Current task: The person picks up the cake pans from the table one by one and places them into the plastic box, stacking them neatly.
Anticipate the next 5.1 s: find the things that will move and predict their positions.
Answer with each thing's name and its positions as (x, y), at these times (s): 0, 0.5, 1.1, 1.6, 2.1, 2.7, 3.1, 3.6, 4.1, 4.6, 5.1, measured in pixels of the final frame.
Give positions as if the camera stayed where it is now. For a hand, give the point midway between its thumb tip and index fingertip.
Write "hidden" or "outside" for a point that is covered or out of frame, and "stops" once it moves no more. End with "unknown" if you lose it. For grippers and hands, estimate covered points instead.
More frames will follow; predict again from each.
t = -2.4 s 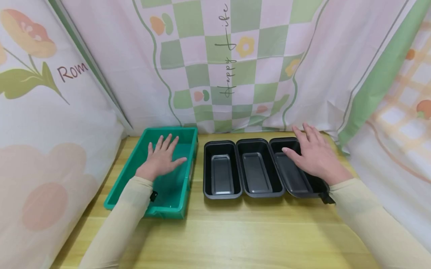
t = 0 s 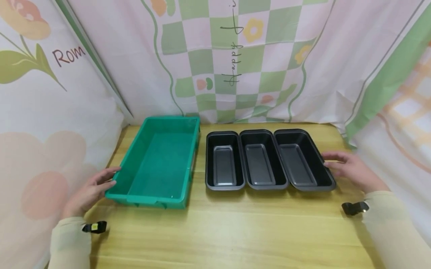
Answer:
black loaf cake pan: (304, 159) (303, 159) (305, 157) (307, 149) (302, 137) (283, 131) (271, 131) (254, 134) (240, 135) (221, 138) (200, 139)
right hand: (333, 160) (330, 160) (333, 157) (334, 150) (331, 139) (312, 132) (299, 133) (281, 136) (267, 138) (249, 141) (228, 142)

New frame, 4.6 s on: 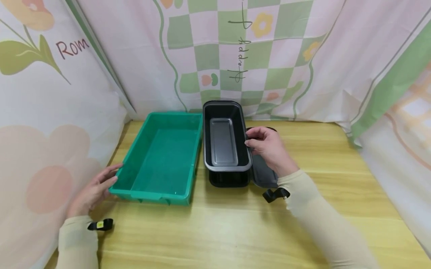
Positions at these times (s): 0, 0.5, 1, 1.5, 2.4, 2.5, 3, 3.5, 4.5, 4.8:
black loaf cake pan: (226, 135) (205, 136) (181, 139) (166, 146) (163, 151) (163, 150) (161, 152) (161, 154) stops
right hand: (255, 139) (234, 140) (209, 141) (193, 146) (186, 150) (185, 150) (183, 151) (183, 152) (197, 146) (225, 144)

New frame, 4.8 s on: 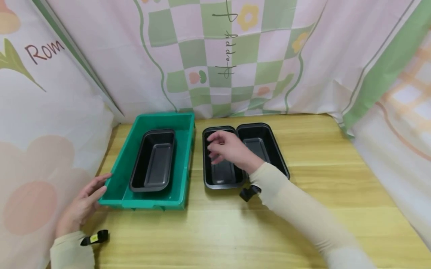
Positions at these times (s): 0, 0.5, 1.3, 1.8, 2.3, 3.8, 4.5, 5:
black loaf cake pan: (262, 150) (262, 150) (262, 150) (262, 150) (263, 153) (266, 143) (261, 134) (254, 135)
right hand: (217, 144) (257, 140) (293, 144) (290, 151) (286, 153) (292, 144) (288, 137) (281, 137)

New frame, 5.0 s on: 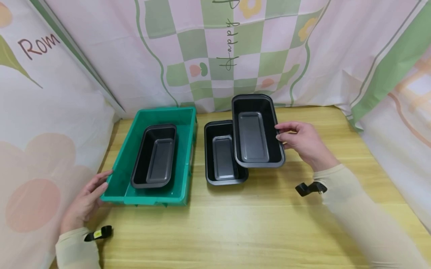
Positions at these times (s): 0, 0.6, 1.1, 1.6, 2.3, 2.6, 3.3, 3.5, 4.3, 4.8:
black loaf cake pan: (257, 131) (240, 134) (221, 134) (202, 139) (172, 143) (162, 146) (153, 151) (153, 152) (150, 152) (153, 156)
right hand: (285, 132) (268, 135) (249, 134) (230, 138) (201, 142) (191, 145) (180, 149) (178, 149) (172, 149) (177, 150)

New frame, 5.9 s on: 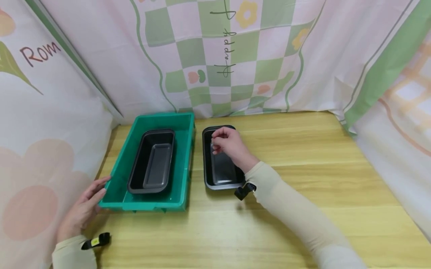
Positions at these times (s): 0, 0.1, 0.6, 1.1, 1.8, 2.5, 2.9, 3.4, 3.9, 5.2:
black loaf cake pan: (224, 158) (224, 158) (224, 158) (224, 158) (224, 157) (224, 155) (225, 152) (223, 150) (216, 147) (172, 145)
right hand: (221, 139) (225, 139) (243, 142) (253, 149) (248, 154) (249, 152) (250, 150) (250, 147) (242, 144) (203, 142)

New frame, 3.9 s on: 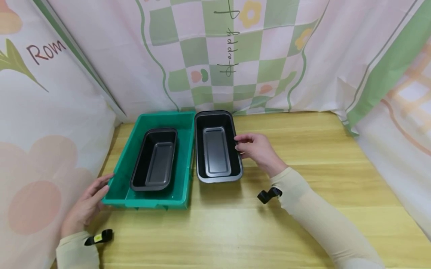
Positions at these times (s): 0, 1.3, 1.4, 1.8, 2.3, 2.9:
black loaf cake pan: (218, 146) (176, 143) (172, 145) (161, 149) (158, 151) (152, 153)
right hand: (244, 144) (205, 141) (202, 142) (191, 147) (186, 148) (177, 149)

